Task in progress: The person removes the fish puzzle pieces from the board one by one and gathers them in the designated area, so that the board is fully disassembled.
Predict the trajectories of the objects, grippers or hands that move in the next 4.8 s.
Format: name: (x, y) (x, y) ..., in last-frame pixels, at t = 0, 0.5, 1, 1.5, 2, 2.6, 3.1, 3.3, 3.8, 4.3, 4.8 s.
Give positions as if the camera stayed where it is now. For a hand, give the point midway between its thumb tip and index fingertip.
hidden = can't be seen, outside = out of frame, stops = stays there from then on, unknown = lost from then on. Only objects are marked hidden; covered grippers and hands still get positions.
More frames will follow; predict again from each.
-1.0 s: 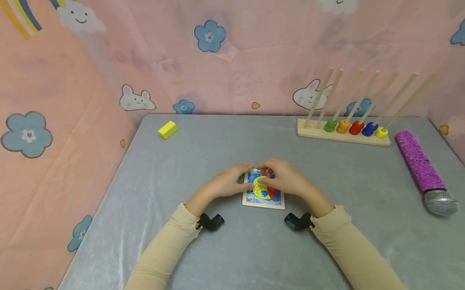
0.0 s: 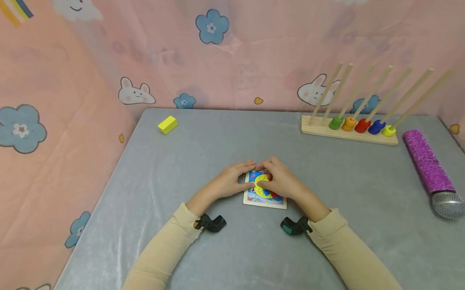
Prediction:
blue corner puzzle piece with pink spot: (256, 176) (255, 176) (255, 175) (258, 173) (282, 165) (311, 156) stops
right hand: (263, 177) (263, 176) (262, 174) (266, 172) (290, 164) (318, 155) (321, 155) (321, 155) (321, 154) (322, 153) (316, 153)

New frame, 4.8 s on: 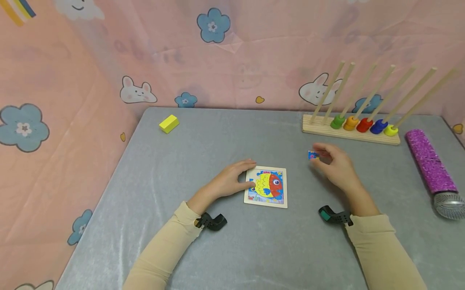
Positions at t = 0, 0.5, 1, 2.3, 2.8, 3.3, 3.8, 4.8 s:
yellow, red and blue edge puzzle piece: (267, 175) (267, 175) (267, 175) (266, 175) (266, 176) (265, 176) (268, 173) (308, 154)
right hand: (317, 152) (294, 161) (272, 172) (269, 176) (271, 175) (271, 174) (273, 172) (314, 153)

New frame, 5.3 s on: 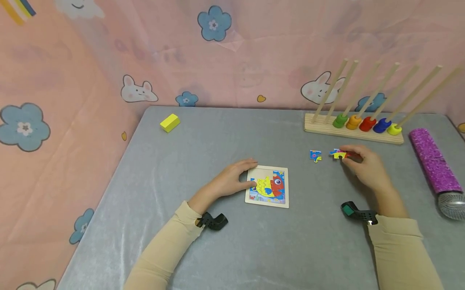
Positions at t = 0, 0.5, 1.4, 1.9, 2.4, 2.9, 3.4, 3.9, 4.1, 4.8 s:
right hand: (346, 152) (347, 156) (348, 154) (344, 152) (328, 154) (308, 161) (286, 169) (280, 177) stops

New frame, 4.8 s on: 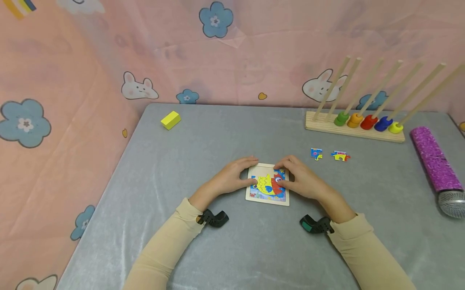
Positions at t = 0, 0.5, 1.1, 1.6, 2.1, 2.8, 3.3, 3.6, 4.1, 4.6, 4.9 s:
blue and red corner puzzle piece: (279, 174) (279, 173) (279, 174) (281, 172) (286, 168) (327, 156) (360, 155) (363, 158) stops
right hand: (282, 175) (282, 174) (284, 173) (285, 171) (290, 166) (330, 154) (363, 152) (366, 155) (368, 155) (361, 149) (335, 149)

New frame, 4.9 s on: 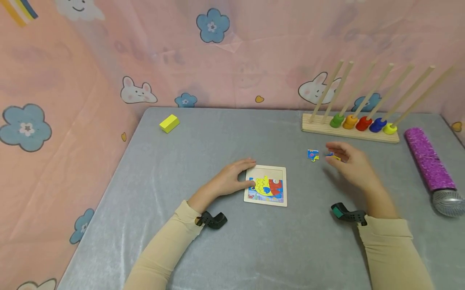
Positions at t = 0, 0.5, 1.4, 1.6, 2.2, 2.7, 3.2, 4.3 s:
blue and yellow fish-tail puzzle piece: (256, 184) (256, 184) (256, 184) (255, 184) (255, 184) (256, 184) (257, 183) (312, 170)
right hand: (331, 150) (291, 162) (263, 181) (261, 183) (260, 184) (261, 183) (262, 182) (315, 169)

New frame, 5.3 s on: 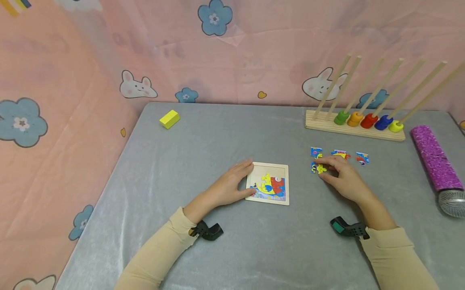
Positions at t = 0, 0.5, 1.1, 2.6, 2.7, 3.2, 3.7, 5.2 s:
yellow fish-body puzzle piece with blue fin: (267, 182) (267, 182) (267, 182) (267, 182) (267, 182) (267, 182) (267, 181) (274, 175)
right hand: (322, 167) (323, 165) (310, 168) (274, 180) (274, 181) (273, 181) (274, 181) (281, 173)

